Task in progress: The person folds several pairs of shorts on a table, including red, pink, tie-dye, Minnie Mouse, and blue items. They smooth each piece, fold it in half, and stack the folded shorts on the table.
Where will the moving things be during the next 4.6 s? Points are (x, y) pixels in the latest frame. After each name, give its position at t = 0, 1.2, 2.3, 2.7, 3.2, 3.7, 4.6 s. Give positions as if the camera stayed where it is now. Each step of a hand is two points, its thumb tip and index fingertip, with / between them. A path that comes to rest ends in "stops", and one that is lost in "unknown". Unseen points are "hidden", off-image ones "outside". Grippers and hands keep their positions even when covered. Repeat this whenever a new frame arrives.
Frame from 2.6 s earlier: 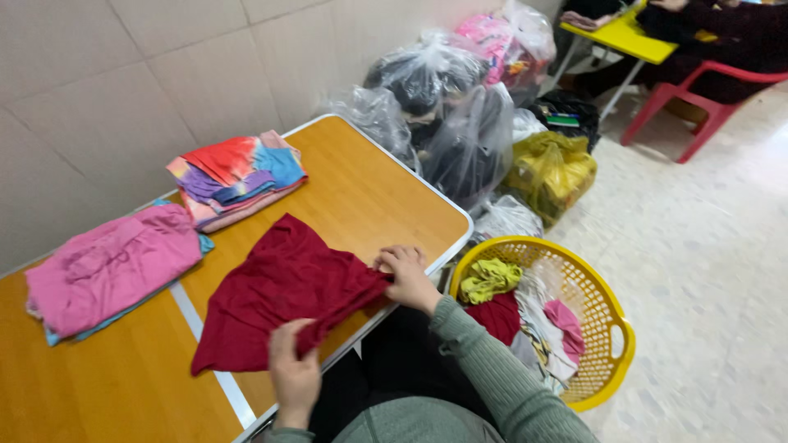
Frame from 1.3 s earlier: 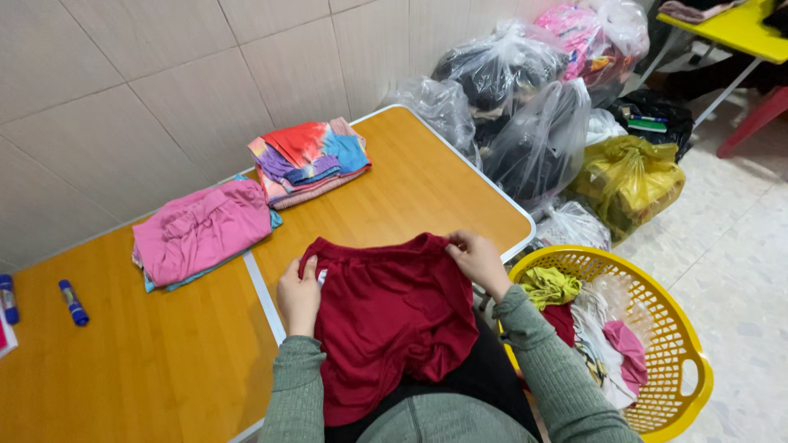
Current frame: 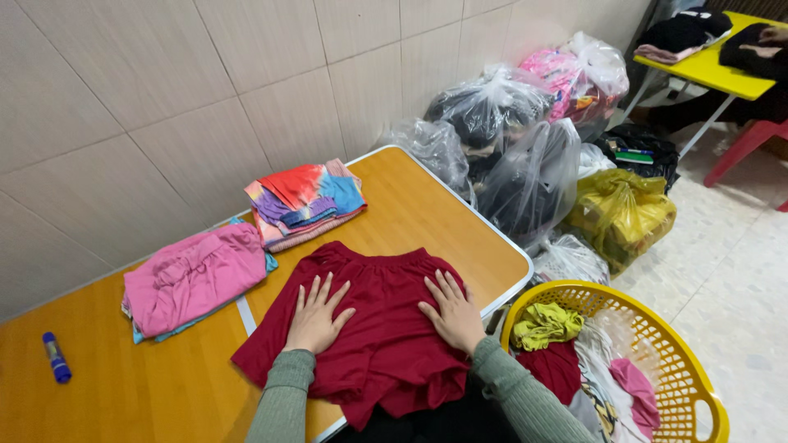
dark red shorts: (376, 326) (364, 322) (388, 317) (379, 323) (382, 333) (387, 331) (387, 305)
left hand: (353, 312)/(347, 282) (409, 346)/(391, 316) (379, 329)/(382, 296) (412, 395)/(401, 351) (377, 436)/(374, 411) (328, 420)/(328, 412) (342, 263)/(321, 252)
right hand: (421, 307)/(429, 277) (488, 227)/(490, 225) (462, 368)/(461, 319) (482, 357)/(464, 328) (490, 353)/(473, 330) (495, 353)/(492, 341) (442, 273)/(454, 257)

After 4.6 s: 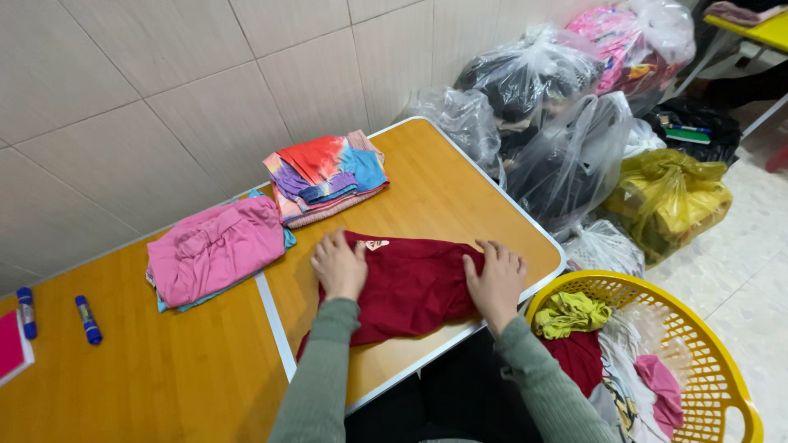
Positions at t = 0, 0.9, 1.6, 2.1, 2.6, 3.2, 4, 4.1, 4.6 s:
dark red shorts: (406, 287) (401, 291) (391, 290) (389, 293) (384, 303) (403, 303) (394, 323) (392, 318) (388, 322)
left hand: (361, 240)/(339, 228) (399, 287)/(382, 260) (419, 307)/(409, 275) (421, 309)/(408, 278) (417, 315)/(402, 285) (440, 318)/(419, 288) (358, 338)/(356, 326) (353, 336)/(351, 327) (374, 317)/(357, 313)
right hand: (466, 258)/(480, 241) (431, 295)/(455, 260) (460, 286)/(498, 267) (458, 287)/(489, 278) (453, 298)/(481, 284) (476, 287)/(502, 268) (384, 341)/(379, 317) (374, 355)/(368, 328) (398, 346)/(400, 309)

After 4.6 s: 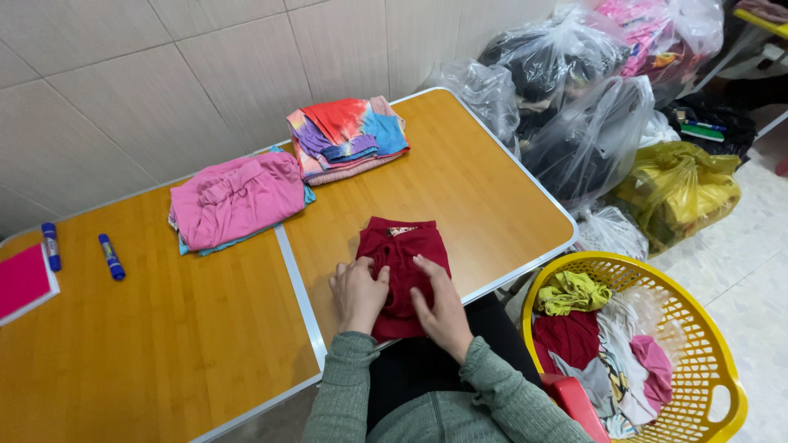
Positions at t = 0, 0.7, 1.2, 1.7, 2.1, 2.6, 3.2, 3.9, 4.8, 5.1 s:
dark red shorts: (401, 273) (385, 268) (386, 277) (386, 280) (386, 277) (381, 278) (384, 278) (382, 271) (394, 275) (377, 276)
left hand: (388, 269)/(371, 265) (405, 271)/(379, 242) (370, 272)/(346, 251) (353, 268)/(329, 248) (385, 280)/(364, 251) (334, 276)/(324, 276) (346, 268)/(330, 254) (383, 275)/(364, 261) (379, 271)/(361, 248) (362, 285)/(339, 265)
right hand: (411, 295)/(416, 260) (419, 260)/(415, 237) (411, 262)/(425, 247) (406, 239)/(422, 235) (399, 253)/(403, 231) (392, 272)/(399, 234) (390, 274)/(399, 234) (408, 276)/(425, 234) (469, 272)/(470, 226) (447, 240)/(443, 216)

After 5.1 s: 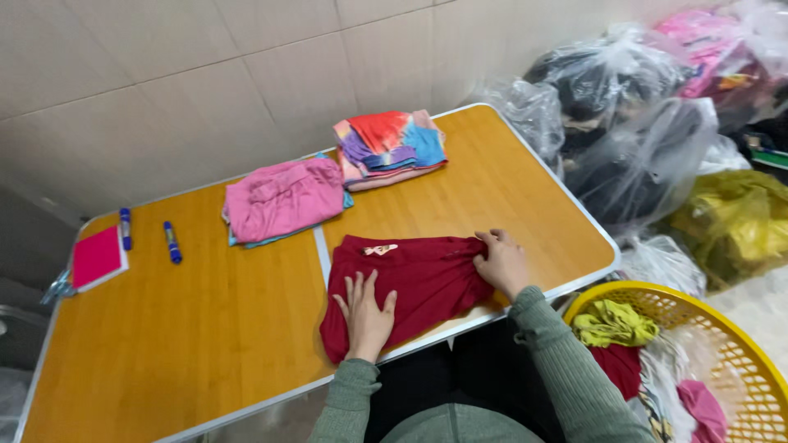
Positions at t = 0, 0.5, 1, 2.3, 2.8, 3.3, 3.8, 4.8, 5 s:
dark red shorts: (409, 285) (408, 277) (411, 238) (433, 283) (437, 303) (440, 299) (441, 300) (443, 295) (447, 297)
left hand: (394, 293)/(373, 271) (349, 254)/(331, 247) (330, 197)/(328, 203) (377, 374)/(375, 371) (364, 442)/(362, 436) (371, 296)/(360, 292) (359, 265)/(358, 265) (373, 260)/(352, 262) (373, 260)/(362, 261)
right hand: (480, 257)/(478, 233) (471, 262)/(490, 237) (479, 199)/(491, 188) (525, 344)/(523, 318) (544, 356)/(532, 328) (519, 299)/(528, 297) (532, 282)/(533, 284) stops

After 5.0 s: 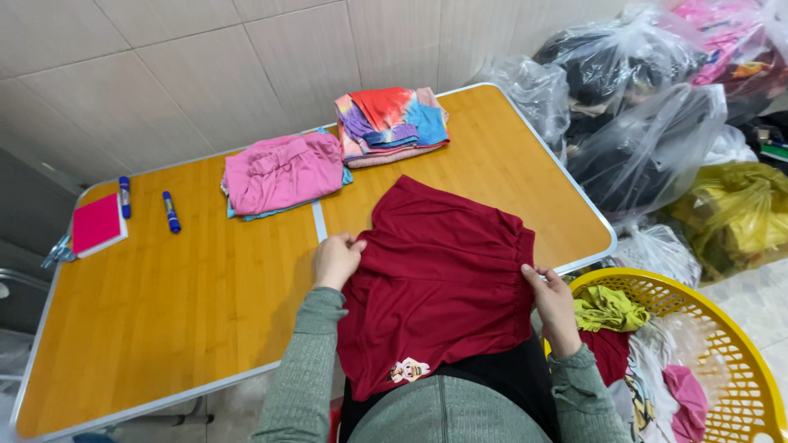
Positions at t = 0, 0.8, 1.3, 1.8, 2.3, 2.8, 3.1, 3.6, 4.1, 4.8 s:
dark red shorts: (438, 281) (439, 274) (443, 276) (430, 301) (447, 302) (449, 303) (450, 304) (419, 213) (431, 252) (421, 255)
left hand: (366, 242)/(354, 243) (374, 239)/(366, 241) (394, 281)/(374, 265) (362, 253)/(345, 241) (370, 278)/(372, 257) (362, 272)/(347, 269) (351, 256)/(358, 241) (333, 258)/(346, 244) (362, 289)/(361, 286) (333, 265)/(330, 267)
right hand: (528, 268)/(526, 269) (499, 289)/(517, 284) (506, 293)/(507, 284) (538, 282)/(548, 269) (545, 301)/(553, 260) (577, 302)/(586, 287) (546, 275)/(539, 254) (528, 242)/(513, 234) (522, 272)/(515, 264) (488, 277)/(499, 252)

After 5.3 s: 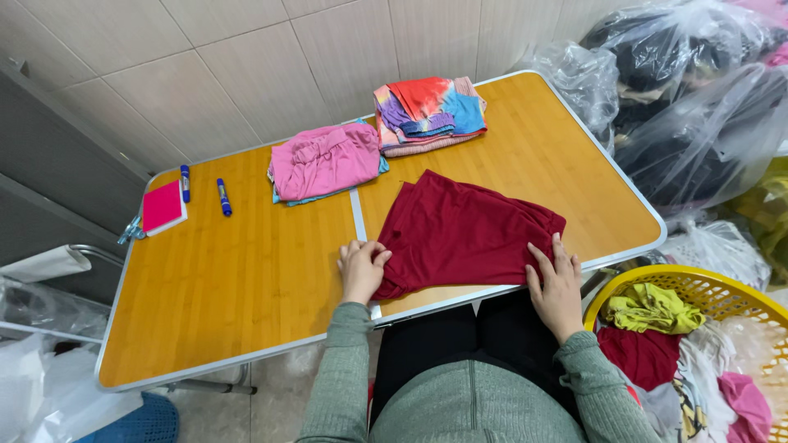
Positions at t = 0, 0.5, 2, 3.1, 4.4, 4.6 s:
dark red shorts: (465, 236) (458, 242) (454, 258) (443, 190) (443, 244) (439, 245)
left hand: (389, 253)/(382, 251) (377, 255)/(369, 266) (376, 336)/(370, 323) (322, 174)/(314, 172) (439, 230)/(420, 200) (413, 224)/(394, 198)
right hand: (528, 270)/(531, 246) (527, 272)/(531, 248) (550, 286)/(543, 265) (567, 187)/(570, 168) (458, 236)/(468, 204) (458, 235)/(468, 202)

